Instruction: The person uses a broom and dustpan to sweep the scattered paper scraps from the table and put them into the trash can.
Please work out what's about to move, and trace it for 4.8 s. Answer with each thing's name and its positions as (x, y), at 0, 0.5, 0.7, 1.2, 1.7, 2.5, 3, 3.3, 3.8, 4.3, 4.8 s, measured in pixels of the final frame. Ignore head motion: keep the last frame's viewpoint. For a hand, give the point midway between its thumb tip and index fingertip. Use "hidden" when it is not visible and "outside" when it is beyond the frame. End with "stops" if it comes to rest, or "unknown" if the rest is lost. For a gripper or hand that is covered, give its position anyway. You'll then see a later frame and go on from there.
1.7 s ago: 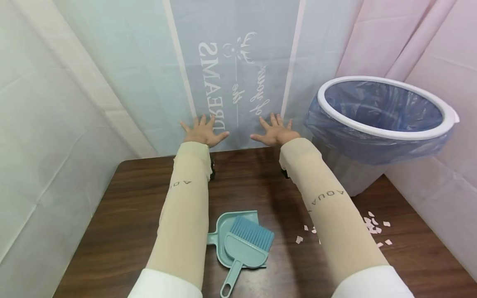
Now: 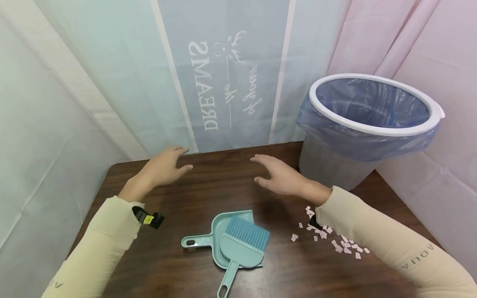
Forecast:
teal hand brush: (241, 247) (241, 247) (241, 247) (241, 247) (241, 247) (243, 243) (242, 240) (242, 235) (239, 230) (246, 215) (247, 216)
teal plastic dustpan: (223, 238) (223, 238) (223, 238) (223, 238) (223, 238) (223, 238) (223, 238) (223, 238) (223, 238) (223, 238) (233, 237)
left hand: (192, 158) (188, 200) (188, 217) (197, 240) (202, 244) (202, 242) (203, 243) (203, 242) (204, 243) (204, 244) (207, 245)
right hand: (256, 170) (247, 208) (241, 231) (224, 277) (214, 297) (217, 297) (217, 284) (220, 264) (235, 232) (247, 214) (248, 211)

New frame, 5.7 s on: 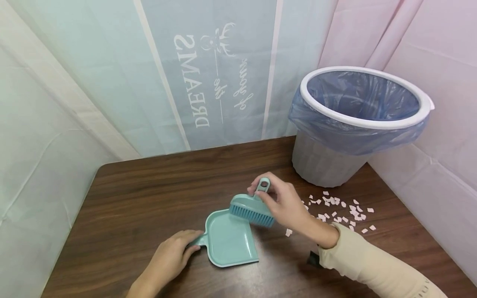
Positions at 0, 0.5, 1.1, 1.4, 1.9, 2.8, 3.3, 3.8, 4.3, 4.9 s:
teal hand brush: (253, 205) (276, 203) (306, 231) (315, 239) (309, 232) (297, 195) (298, 189) (299, 200) (310, 191) (320, 205)
right hand: (258, 192) (281, 188) (305, 212) (311, 218) (309, 213) (306, 187) (309, 188) (312, 198) (321, 184) (324, 195)

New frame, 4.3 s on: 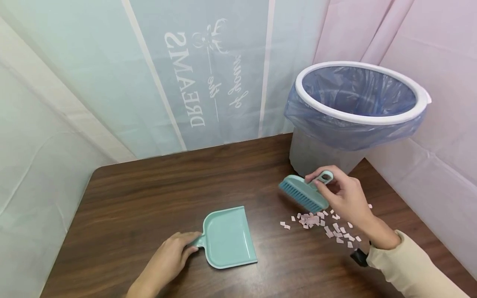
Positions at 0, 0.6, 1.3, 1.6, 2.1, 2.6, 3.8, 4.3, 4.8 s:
teal hand brush: (307, 190) (317, 204) (303, 210) (291, 213) (300, 199) (295, 210) (292, 221) (285, 201) (287, 205)
pile of pink paper scraps: (309, 220) (308, 220) (295, 221) (283, 224) (280, 225) (280, 225) (274, 220) stops
right hand: (318, 182) (321, 193) (304, 198) (293, 199) (304, 183) (296, 194) (298, 211) (299, 196) (294, 197)

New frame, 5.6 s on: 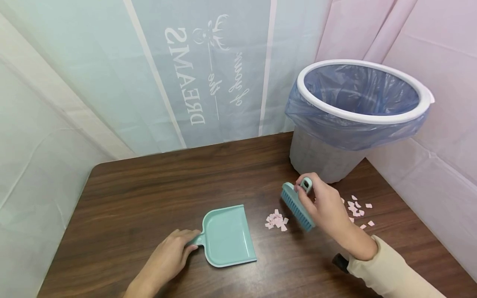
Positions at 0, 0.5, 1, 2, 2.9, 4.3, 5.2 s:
teal hand brush: (299, 203) (291, 200) (275, 208) (247, 216) (249, 220) (315, 207) (345, 207)
pile of pink paper scraps: (277, 221) (277, 221) (269, 222) (240, 232) (230, 237) stops
right hand: (304, 187) (295, 197) (275, 209) (245, 217) (256, 205) (327, 187) (364, 185)

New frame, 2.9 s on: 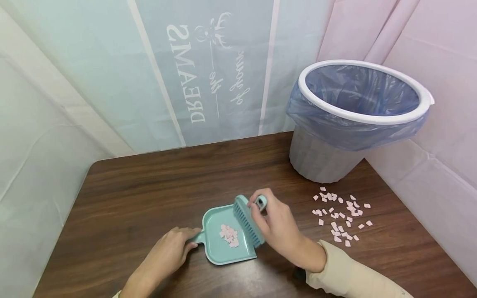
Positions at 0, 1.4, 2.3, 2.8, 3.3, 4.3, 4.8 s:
teal hand brush: (250, 219) (315, 207) (344, 207) stops
teal plastic dustpan: (224, 235) (224, 235) (224, 236) (225, 235) (222, 220) (217, 165) (220, 135)
pile of pink paper scraps: (229, 235) (229, 235) (229, 235) (230, 235) (227, 221) (223, 167) (227, 139)
left hand: (201, 240) (201, 241) (201, 240) (202, 238) (197, 224) (190, 166) (191, 133)
right hand: (256, 205) (327, 187) (363, 185) stops

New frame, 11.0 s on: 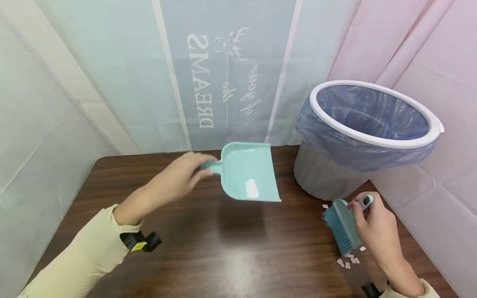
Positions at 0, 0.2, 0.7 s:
teal plastic dustpan: (244, 171) (238, 190) (224, 219)
left hand: (218, 170) (211, 189) (199, 221)

